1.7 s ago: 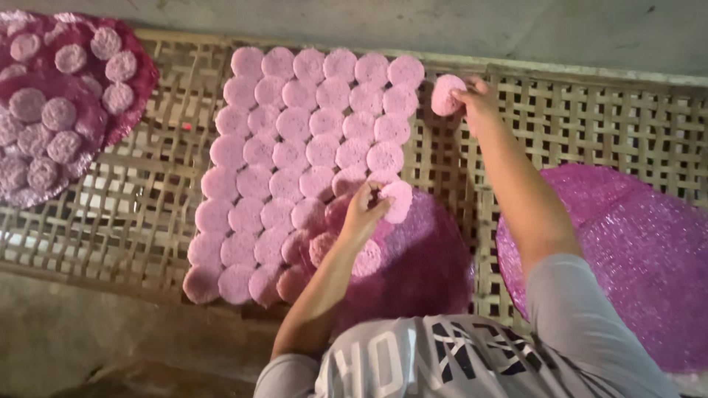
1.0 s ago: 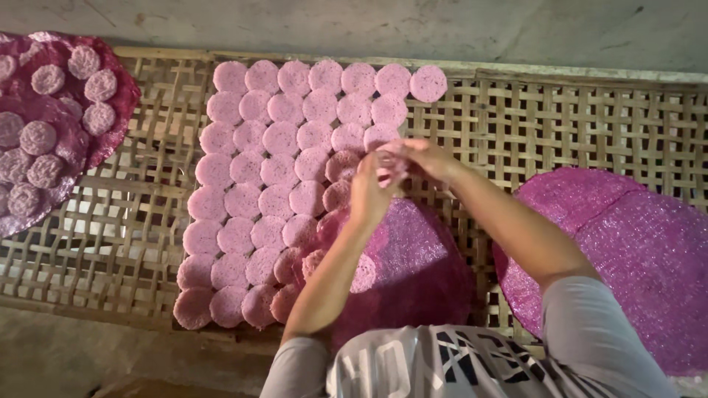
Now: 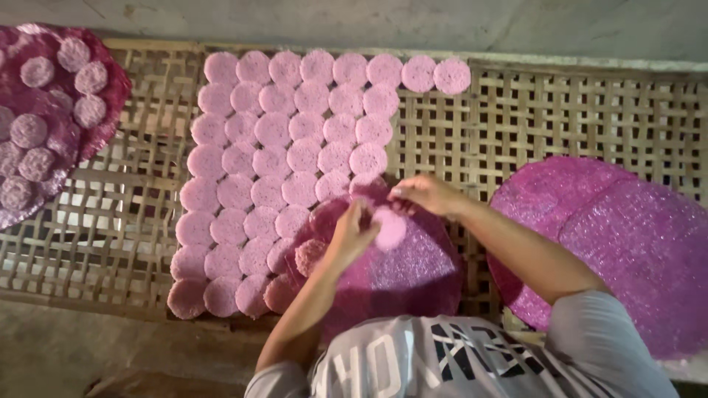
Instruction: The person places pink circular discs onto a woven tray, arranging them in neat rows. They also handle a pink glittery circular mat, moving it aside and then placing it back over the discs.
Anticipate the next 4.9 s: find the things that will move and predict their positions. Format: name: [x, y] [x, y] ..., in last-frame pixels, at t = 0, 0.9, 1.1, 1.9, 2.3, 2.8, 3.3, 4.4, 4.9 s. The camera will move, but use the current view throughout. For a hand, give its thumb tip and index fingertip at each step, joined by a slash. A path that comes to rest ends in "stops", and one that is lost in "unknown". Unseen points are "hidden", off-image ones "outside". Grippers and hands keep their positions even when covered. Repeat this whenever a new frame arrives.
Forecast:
pink disc: [388, 228] [410, 188] [440, 157] [426, 109] [433, 103] stops
pink disc: [311, 258] [333, 263] [337, 263] [343, 252] [425, 159] [446, 112] [476, 102] stops
purple-pink glittery round mat: [644, 265] [644, 265] [644, 265] [644, 265] [644, 265] [644, 265] [644, 265] [621, 231] [629, 220]
left hand: [380, 222]/[373, 215] [342, 248]/[336, 233] [333, 259]/[333, 236] [341, 254]/[337, 244] [430, 208]/[414, 187] [388, 224]/[383, 207] [368, 242]/[366, 228] [459, 249]/[461, 236] [446, 252]/[448, 237]
right hand: [394, 190]/[390, 198] [415, 200]/[417, 193] [459, 141]/[452, 140] [429, 109]/[440, 87] [431, 162]/[428, 156] [446, 112]/[460, 90] [422, 214]/[426, 208] [652, 263]/[690, 267] [663, 252]/[701, 258]

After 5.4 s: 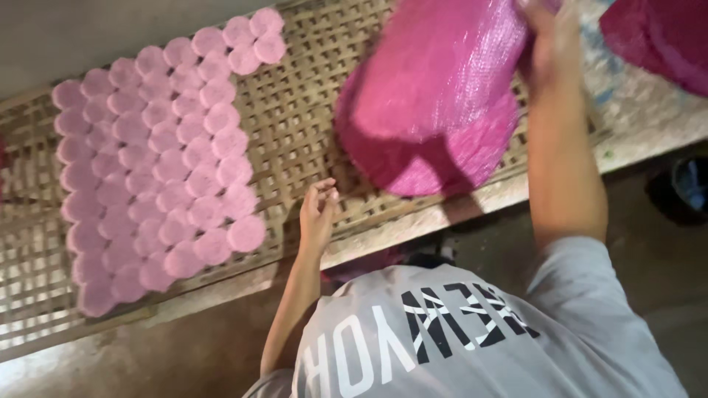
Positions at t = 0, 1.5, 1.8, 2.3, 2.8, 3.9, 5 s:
pink disc: hidden hidden hidden hidden hidden [174, 202] [191, 218]
pink disc: hidden hidden hidden hidden hidden [144, 206] [162, 223]
pink disc: hidden hidden hidden hidden hidden [140, 234] [158, 253]
pink disc: hidden hidden hidden hidden hidden [173, 229] [191, 246]
pink disc: hidden hidden hidden hidden hidden [135, 264] [153, 284]
pink disc: hidden hidden hidden hidden hidden [200, 223] [229, 235]
pink disc: hidden hidden hidden hidden hidden [195, 252] [217, 268]
pink disc: hidden hidden hidden hidden hidden [169, 265] [187, 284]
bright pink glittery round mat: [426, 144] outside outside hidden hidden hidden hidden
pink glittery round mat: hidden hidden hidden hidden hidden [162, 232] [179, 248]
left hand: [332, 195]/[330, 185] [294, 205]/[273, 188] [301, 216]/[284, 204] [270, 336]/[251, 332] outside [85, 280]/[74, 280] [121, 283]/[106, 270]
right hand: [494, 23]/outside outside outside [319, 228]/[315, 204] [201, 283]/[189, 273] [210, 208]/[216, 197] [227, 220]/[231, 214]

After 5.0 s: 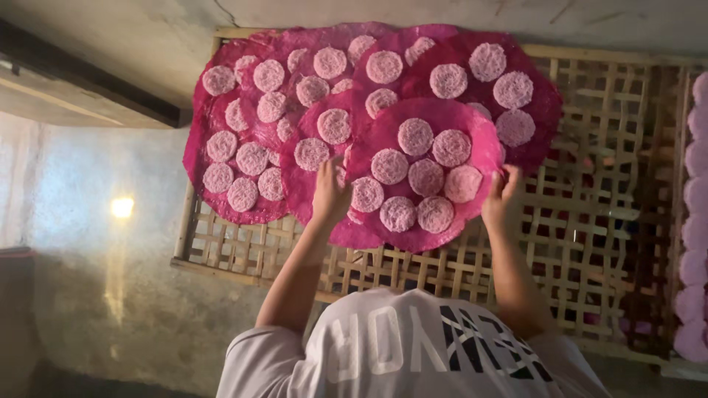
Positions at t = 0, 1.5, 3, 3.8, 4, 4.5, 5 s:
pink disc: [450, 147] [491, 67] [385, 127] outside outside outside outside
pink disc: [415, 136] [449, 63] [351, 122] [653, 358] outside outside outside
pink disc: [389, 166] [427, 95] [336, 154] [594, 360] outside outside outside
pink disc: [426, 177] [466, 99] [369, 155] outside outside outside outside
pink disc: [366, 195] [407, 127] [320, 183] [533, 366] outside [680, 379] outside
pink disc: [462, 184] [502, 100] [404, 151] outside outside outside outside
pink disc: [435, 213] [481, 134] [388, 187] outside outside outside outside
pink disc: [397, 213] [444, 139] [353, 195] outside outside outside outside
pink glittery round mat: [423, 175] [461, 95] [360, 156] [598, 382] outside outside outside
dark pink round mat with discs: [487, 94] hidden hidden outside outside hidden hidden
left hand: [344, 179]/[338, 159] [396, 93]/[386, 84] [303, 165]/[299, 161] [524, 301]/[527, 293] [569, 326]/[568, 323] [670, 291]/[665, 287] outside
right hand: [496, 171]/[500, 167] [524, 98]/[541, 82] [411, 152]/[422, 138] outside outside outside outside

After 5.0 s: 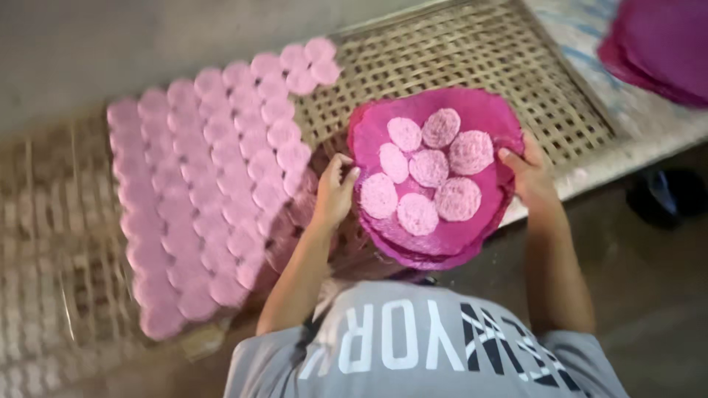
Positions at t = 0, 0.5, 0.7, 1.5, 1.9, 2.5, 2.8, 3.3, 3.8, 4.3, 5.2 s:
pink disc: [441, 127] [442, 113] [439, 106] [308, 88] [283, 85] [288, 82] [288, 82] [288, 82] [288, 82] hidden hidden
pink disc: [404, 134] [406, 133] [403, 131] [284, 134] [266, 120] [310, 120] [302, 113] [302, 88] stops
pink disc: [394, 161] [407, 175] [407, 175] [407, 175] [407, 175] [407, 175] [407, 175] [399, 180] [347, 139] [318, 117] [315, 118]
pink disc: [428, 168] [442, 154] [442, 154] [442, 154] [442, 154] [442, 154] [442, 154] [442, 154] [442, 154] [442, 154] [427, 112]
pink disc: [378, 196] [412, 210] [412, 210] [412, 210] [412, 210] [412, 210] [412, 210] [412, 210] [412, 210] [412, 210] [342, 197]
pink disc: [457, 199] [475, 173] stops
pink disc: [417, 213] [451, 197] stops
pink glittery round mat: [434, 175] [433, 157] stops
left hand: [356, 171]/[352, 168] [396, 166]/[385, 153] [405, 142]/[385, 131] [287, 149]/[274, 140] [279, 138]/[265, 130] [308, 131]/[303, 126] [303, 126]/[297, 116] [398, 192]/[396, 171] [345, 156]/[339, 145] [328, 144]/[323, 131] [344, 211]/[336, 198]
right hand: [495, 152]/[498, 131] [436, 135]/[437, 123] [431, 130]/[432, 121] [320, 94]/[317, 85] [309, 100]/[305, 81] [330, 129]/[325, 115] [333, 119]/[324, 102] [427, 198]/[424, 189] [366, 139]/[360, 130] [360, 124]/[359, 107] [440, 121]/[440, 106]

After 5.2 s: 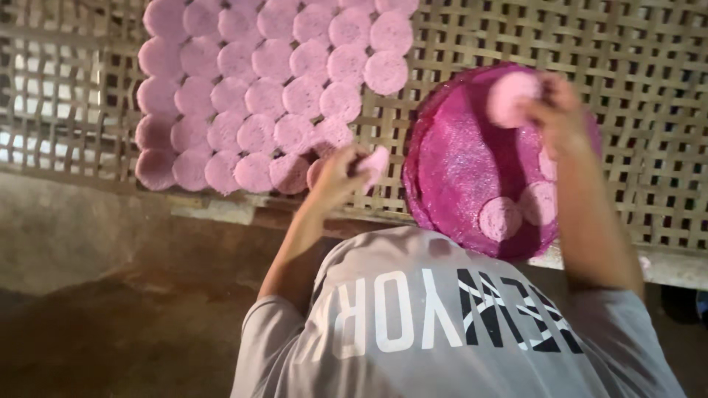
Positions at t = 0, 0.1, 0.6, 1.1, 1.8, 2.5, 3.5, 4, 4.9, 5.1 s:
pink disc: [513, 99] [440, 114] [367, 114] [362, 108] stops
pink disc: [374, 167] [347, 162] [339, 150] [373, 156] [353, 139] [350, 132] stops
pink disc: [550, 163] [550, 163] [550, 163] [550, 163] [543, 141] [441, 157] [355, 186] [345, 167] stops
pink disc: [539, 203] [539, 203] [539, 203] [539, 203] [539, 203] [539, 203] [539, 203] [525, 169] outside outside
left hand: [371, 177]/[368, 160] [352, 168]/[345, 155] [344, 157]/[334, 147] [361, 143]/[358, 129] [398, 158]/[400, 143] [375, 177]/[382, 163] [361, 182]/[364, 171] [448, 194]/[467, 179] [400, 14]/[402, 3] outside
right hand: [521, 109]/[530, 90] [453, 115]/[458, 93] [382, 110]/[382, 85] [383, 150]/[378, 133] [509, 149]/[527, 136] [461, 161]/[464, 141] [424, 169]/[429, 155] [516, 184]/[526, 173] [432, 10]/outside [416, 0]/outside

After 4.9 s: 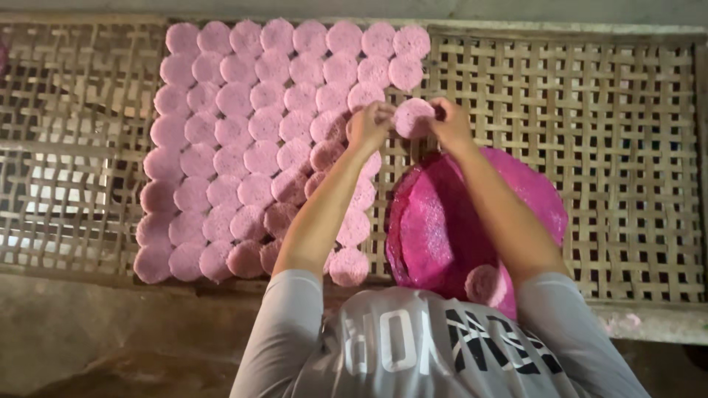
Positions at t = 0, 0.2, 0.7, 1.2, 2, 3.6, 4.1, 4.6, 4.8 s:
pink disc: [414, 118] [402, 105] [415, 121] stops
pink disc: [486, 285] [486, 285] [486, 285] [476, 292] [547, 279] [396, 125] stops
pink disc: hidden hidden hidden hidden hidden hidden [476, 182] [460, 197] [459, 209]
pink glittery round mat: [479, 230] [479, 230] [480, 229] [481, 236] [616, 255] [547, 202] outside outside outside
left hand: [393, 122]/[394, 112] [380, 106]/[381, 97] [410, 188]/[396, 160] [418, 216]/[408, 184] [474, 250]/[481, 247] [384, 165]/[381, 150] [405, 172]/[408, 163] [454, 191]/[454, 177] [450, 206]/[447, 200]
right hand: [422, 119]/[425, 107] [406, 109]/[410, 97] [514, 160]/[538, 143] [545, 213]/[547, 201] [531, 273]/[539, 267] [612, 185]/[630, 185] outside unknown

